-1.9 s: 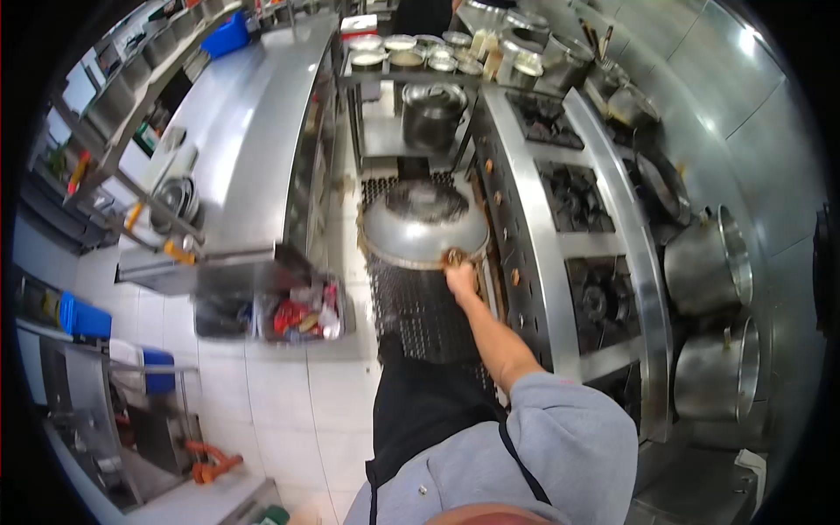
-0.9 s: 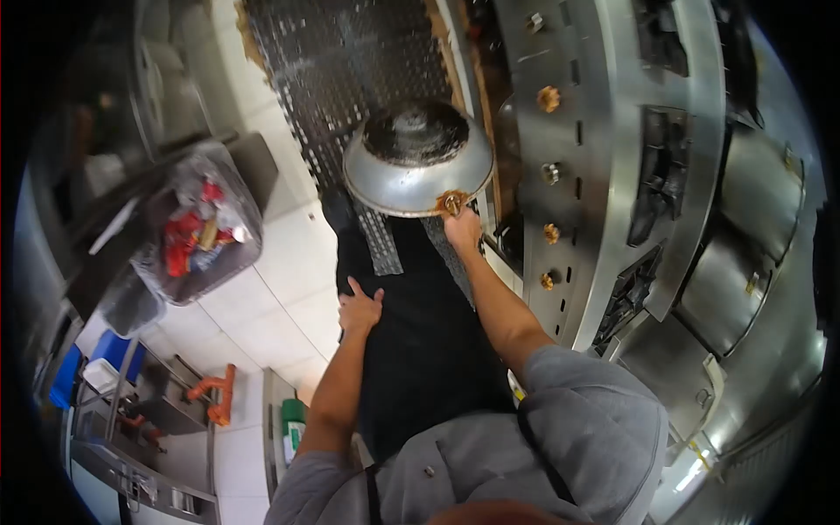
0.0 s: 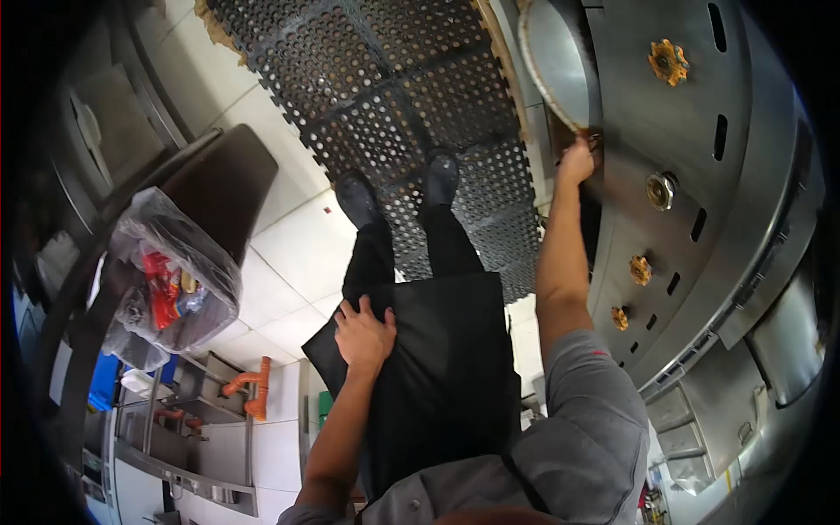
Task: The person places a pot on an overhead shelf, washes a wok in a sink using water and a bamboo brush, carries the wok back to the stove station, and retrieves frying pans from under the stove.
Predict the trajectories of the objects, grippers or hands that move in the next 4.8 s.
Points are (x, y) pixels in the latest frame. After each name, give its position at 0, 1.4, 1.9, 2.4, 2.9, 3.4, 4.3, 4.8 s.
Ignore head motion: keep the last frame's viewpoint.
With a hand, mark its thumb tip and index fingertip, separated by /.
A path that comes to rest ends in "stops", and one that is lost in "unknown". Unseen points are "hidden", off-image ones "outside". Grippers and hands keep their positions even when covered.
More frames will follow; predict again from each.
left hand: (388, 314)/(362, 301) (376, 251)/(353, 235) (384, 252)/(359, 236) (307, 400)/(295, 368) (369, 441)/(362, 384) unknown
right hand: (576, 138)/(570, 147) (558, 102)/(568, 109) (563, 120)/(580, 121) (497, 320)/(496, 315) (487, 403)/(475, 402) (590, 304)/(572, 295) unknown

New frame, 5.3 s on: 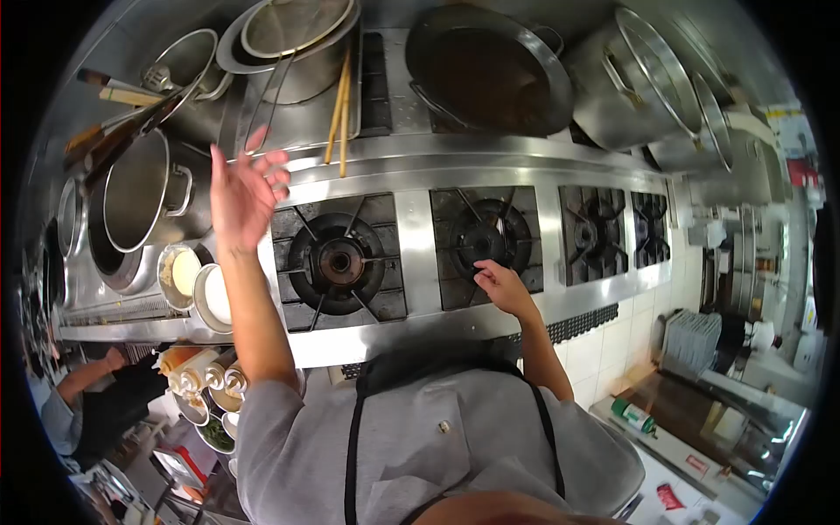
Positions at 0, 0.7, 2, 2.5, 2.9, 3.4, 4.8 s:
left hand: (223, 146)/(276, 132) (419, 364)/(407, 357) (415, 491)/(413, 485) (386, 476)/(389, 471) (396, 441)/(394, 434) (403, 437)/(403, 431) (413, 423)/(410, 421)
right hand: (477, 279)/(478, 266) (531, 329)/(525, 316) (476, 414)/(463, 407) (498, 415)/(494, 401) (514, 428)/(513, 415) (537, 411)/(534, 402) (517, 377)/(513, 373)

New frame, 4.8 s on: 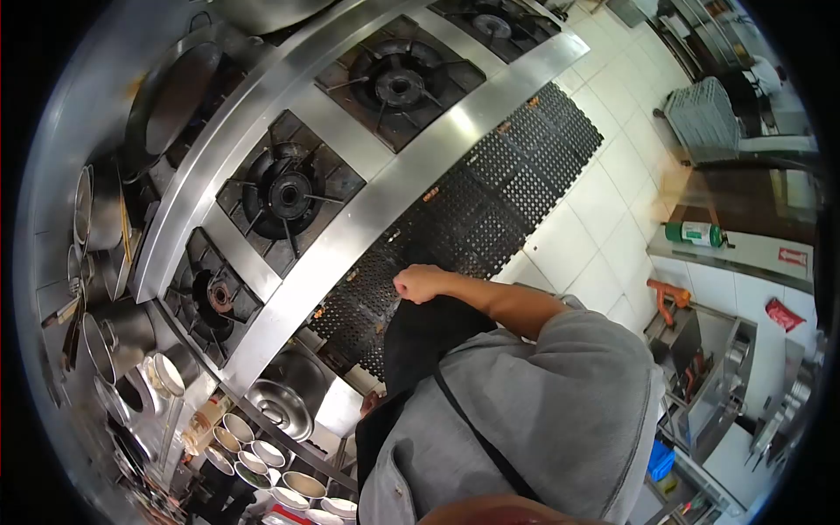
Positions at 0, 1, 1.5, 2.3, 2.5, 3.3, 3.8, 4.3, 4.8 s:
left hand: (375, 393)/(377, 391) (491, 349)/(487, 347) (536, 320)/(530, 323) (555, 395)/(547, 395) (582, 370)/(574, 373) (591, 221)/(580, 228) (576, 166)/(570, 170) (563, 179)/(559, 181) (498, 255)/(495, 256)
right hand: (407, 295)/(406, 292) (452, 269)/(449, 269) (478, 303)/(471, 302) (527, 250)/(519, 250) (531, 255)/(523, 256) (591, 175)/(577, 179) (509, 177)/(502, 176) (490, 183)/(488, 183) (376, 214)/(375, 211)

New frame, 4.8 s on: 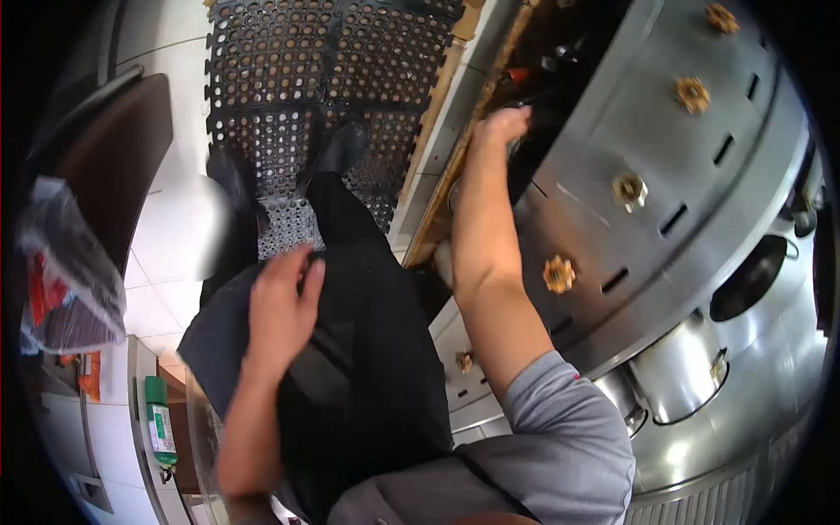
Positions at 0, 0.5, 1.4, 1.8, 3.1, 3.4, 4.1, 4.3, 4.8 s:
pair of worn black-handled frying pans: hidden (594, 36) (584, 41) (560, 17) outside outside (568, 23) (583, 46) hidden
black frying pan with steel handle: hidden hidden hidden hidden (588, 48) (548, 57) (304, 79) (341, 83) (366, 103)
left hand: (316, 265)/(310, 244) (443, 21)/(436, 19) (534, 90)/(513, 95) (510, 80)/(506, 83) (275, 79)/(285, 68) (244, 116)/(256, 100) (482, 93)/(466, 88) (533, 117)/(524, 114) (523, 112)/(521, 89)
right hand: (527, 109)/(518, 105) (577, 46)/(569, 46) (507, 78)/(500, 80) (512, 91)/(498, 94) (543, 81)/(535, 86) (491, 150)/(496, 160) (354, 220)/(368, 212) (364, 214)/(379, 207) (382, 241)/(397, 233)

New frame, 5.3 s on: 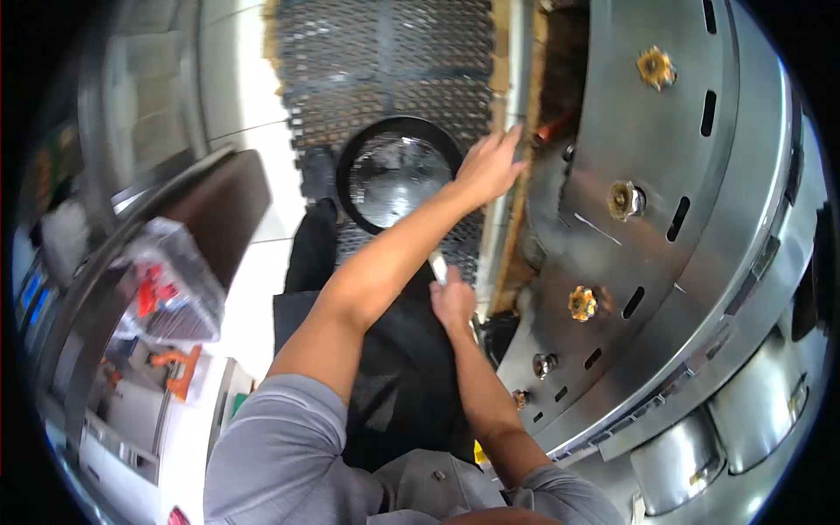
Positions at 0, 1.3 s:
black frying pan with steel handle: (400, 176) (371, 524)
left hand: (521, 167)/(515, 130) (258, 448)/(255, 441)
right hand: (436, 283)/(449, 276) (430, 517)/(446, 509)

